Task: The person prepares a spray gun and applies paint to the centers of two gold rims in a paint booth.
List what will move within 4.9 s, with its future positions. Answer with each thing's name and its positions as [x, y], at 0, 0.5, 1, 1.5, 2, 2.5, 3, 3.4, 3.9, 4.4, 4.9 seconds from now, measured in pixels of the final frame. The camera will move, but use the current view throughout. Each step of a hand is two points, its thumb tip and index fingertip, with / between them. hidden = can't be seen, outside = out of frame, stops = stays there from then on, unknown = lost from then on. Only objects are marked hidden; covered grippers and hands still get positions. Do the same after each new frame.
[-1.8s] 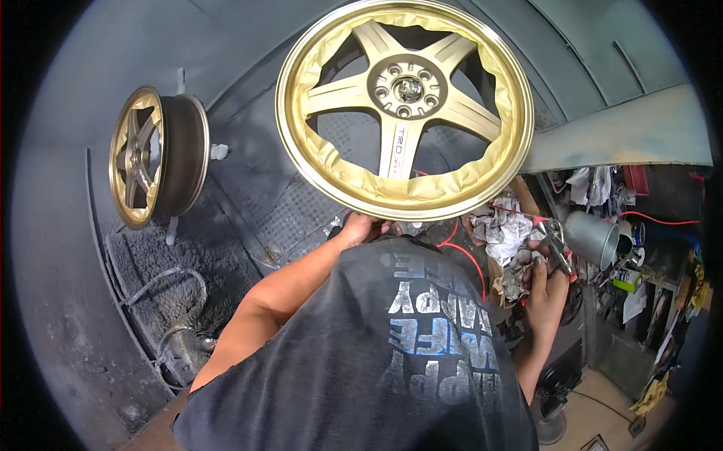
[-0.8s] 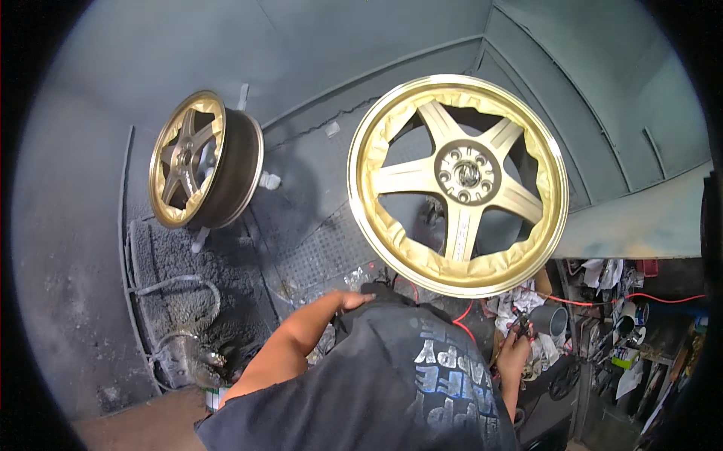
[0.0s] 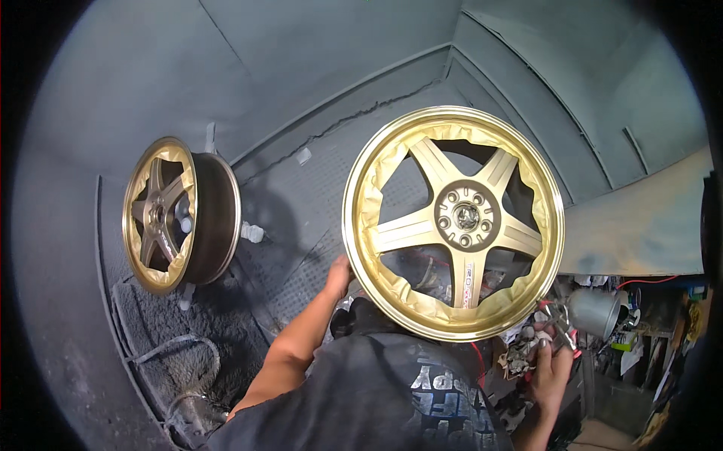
gold five-spoke wheel rim: [460, 221] [457, 219] [462, 220] [454, 220] [460, 219] [456, 213] [443, 208] [436, 209] [447, 208] [441, 199] [440, 201]
spray gun with red knobs and silver cup: [572, 319] [488, 234] [533, 181] [488, 234] [525, 203] [620, 185] [641, 262] [630, 307] [599, 333] [570, 356] [519, 336]
red air hose: [479, 359] [495, 367] [495, 355] [499, 362] [499, 358] [544, 357] [551, 378] [555, 384] [529, 372] [521, 372] [486, 372]
left hand: [353, 256]/[360, 257] [363, 254]/[371, 252] [369, 271]/[379, 270] [379, 281]/[384, 275] [357, 243]/[365, 244] [398, 309]/[403, 310] [365, 268]/[372, 265] [385, 294]/[393, 298] [423, 342]/[425, 339] [407, 327]/[410, 325] [396, 322]/[402, 318]
right hand: [541, 346]/[540, 334] [477, 294]/[472, 276] [514, 239]/[509, 209] [477, 286]/[471, 270] [509, 255]/[506, 225] [599, 218]/[604, 211] [621, 293]/[626, 279] [613, 336]/[617, 325] [577, 354]/[578, 349] [552, 379]/[549, 373] [507, 370]/[505, 352]

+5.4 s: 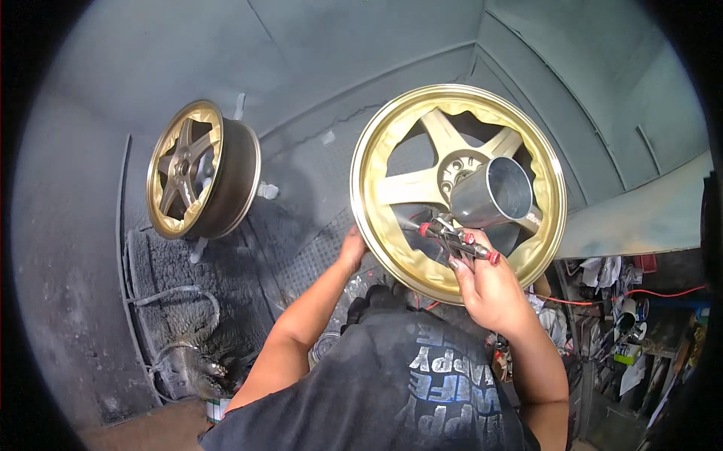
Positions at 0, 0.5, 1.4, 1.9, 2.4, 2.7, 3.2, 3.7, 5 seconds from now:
gold five-spoke wheel rim: [458, 188] [463, 184] [460, 186] [458, 186] [465, 187] [469, 188] [479, 212] stops
spray gun with red knobs and silver cup: [471, 220] [476, 188] [489, 200] [486, 184] [479, 217] [573, 193] [559, 358] [572, 334] [506, 360]
red air hose: [432, 306] [436, 293] [565, 279] [569, 282] [575, 280] [514, 310] [485, 339] [485, 344] [405, 363]
left hand: [372, 230]/[377, 226] [413, 280]/[418, 279] [372, 227]/[379, 229] [407, 271]/[411, 275] [413, 269]/[418, 273] [423, 276]/[427, 276] [408, 312]/[411, 308] [373, 336]/[365, 333] [404, 393]/[399, 384]
right hand: [459, 265]/[461, 261] [461, 234]/[459, 209] [467, 249]/[466, 220] [467, 235]/[467, 206] [467, 265]/[464, 240] [540, 224]/[544, 206] [537, 355]/[543, 350] [549, 325]/[561, 318] [484, 346]/[497, 346]

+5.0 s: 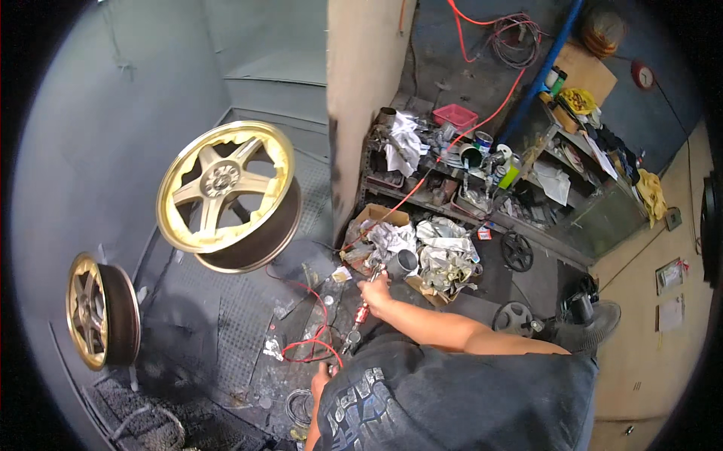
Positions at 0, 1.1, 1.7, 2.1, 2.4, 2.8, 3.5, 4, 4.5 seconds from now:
spray gun with red knobs and silver cup: [389, 272] [433, 133] [427, 134] [423, 122] hidden hidden hidden hidden hidden
spray gun with green knobs and stained cup: [382, 133] [382, 133] [382, 133] [382, 133] [387, 128] [392, 123] [360, 289] [288, 436] outside
red air hose: [314, 344] [332, 298] [332, 299] [333, 308] [327, 307] [337, 319] [359, 349] [407, 380] [364, 375]
left hand: [338, 367]/[329, 364] [361, 327]/[354, 333] [365, 325]/[358, 331] [373, 336]/[368, 342] [376, 331]/[369, 336] [389, 325]/[380, 329] [413, 371]/[396, 372] [407, 397]/[394, 397] [357, 398]/[347, 390]
right hand: [362, 281]/[375, 273] [419, 142]/[423, 147] [427, 146]/[429, 148] [405, 132]/[407, 129] [384, 144]/[385, 145] [391, 139]/[389, 137] [384, 297]/[359, 293] outside/[314, 450] outside

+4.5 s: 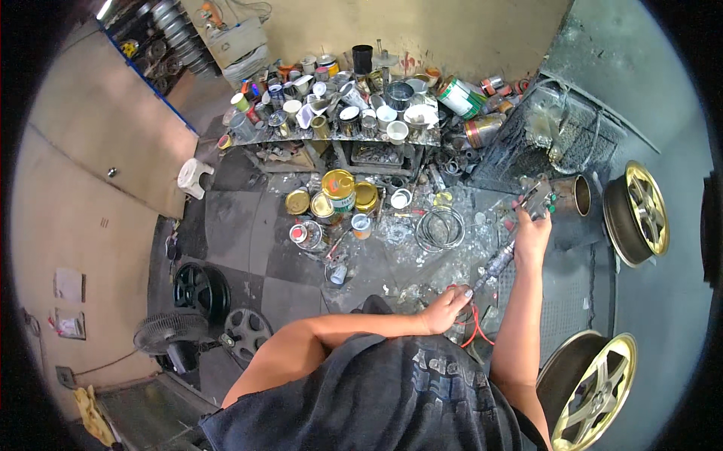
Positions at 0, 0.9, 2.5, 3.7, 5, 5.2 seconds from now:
spray gun with green knobs and stained cup: [548, 202] [548, 222] [503, 204] [472, 142] [467, 139] [466, 140]
black paint mixing cup: [361, 59] [361, 59] [365, 37] [498, 47] stops
red air hose: [474, 325] [496, 320] [464, 206] [544, 193] stops
left hand: [468, 293]/[474, 296] [490, 297]/[490, 304] [372, 49]/[357, 33] [481, 71]/[495, 36] stops
right hand: [521, 205]/[529, 196] [526, 230]/[535, 218] [488, 199]/[491, 193] [480, 153]/[480, 134] [476, 150]/[474, 130] [476, 150]/[473, 131]

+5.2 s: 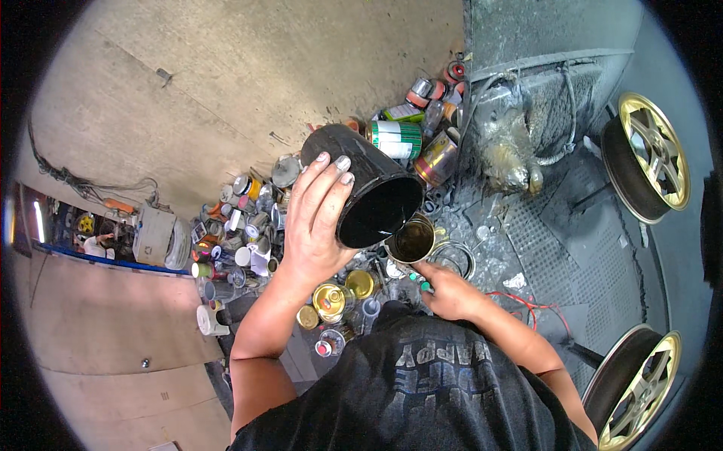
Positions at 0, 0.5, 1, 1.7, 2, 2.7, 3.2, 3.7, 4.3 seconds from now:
spray gun with green knobs and stained cup: [413, 257] [413, 254] [414, 262] [431, 233] [484, 242] [465, 258] [429, 299] [447, 340] [446, 342]
black paint mixing cup: [365, 189] [364, 191] [357, 226] [250, 181] [267, 164] [274, 161] stops
red air hose: [529, 308] [528, 306] [517, 299] [419, 280] [441, 287] [497, 293] [504, 365] [494, 399] [504, 402]
left hand: [368, 220]/[350, 176] [368, 220]/[336, 164] [369, 248]/[335, 213] [263, 184]/[242, 179] [277, 164]/[257, 165] [329, 196]/[327, 192] [424, 301]/[429, 305] [429, 344]/[431, 348] [433, 348]/[435, 352]
right hand: [426, 293]/[414, 259] [424, 291]/[413, 259] [424, 294]/[415, 272] [422, 263]/[422, 250] [465, 270]/[471, 260] [439, 284]/[448, 274] [421, 335]/[426, 314] [429, 369]/[435, 358] [430, 374]/[437, 361]

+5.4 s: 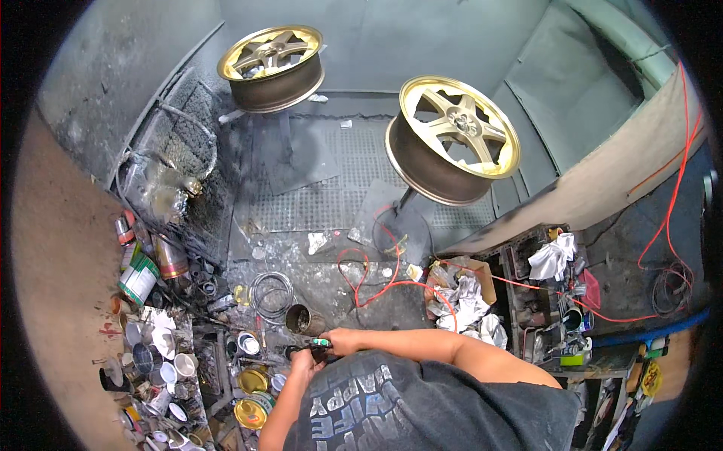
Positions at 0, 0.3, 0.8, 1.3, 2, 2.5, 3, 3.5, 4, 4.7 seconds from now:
spray gun with green knobs and stained cup: [307, 331] [309, 331] [314, 324] [307, 186] [339, 194] [373, 169] [358, 189] [365, 204] [427, 158] [502, 103]
red air hose: [391, 284] [382, 292] [375, 290] [382, 320] [407, 317] [384, 258] [404, 161] [416, 156] [521, 148] [487, 124]
left hand: [311, 346]/[315, 344] [313, 343]/[319, 339] [309, 339]/[314, 335] [341, 270]/[343, 256] [372, 271]/[371, 267] [388, 255]/[391, 241] [380, 244]/[385, 236] [392, 255]/[396, 249] [428, 222]/[434, 219] [420, 150]/[433, 162]
right hand: [327, 355]/[318, 345] [330, 352]/[322, 344] [328, 346]/[319, 331] [299, 233]/[298, 227] [332, 242]/[322, 230] [352, 205]/[342, 187] [371, 196]/[352, 179] [392, 191]/[376, 179] [448, 148]/[430, 128] [485, 107]/[485, 105]

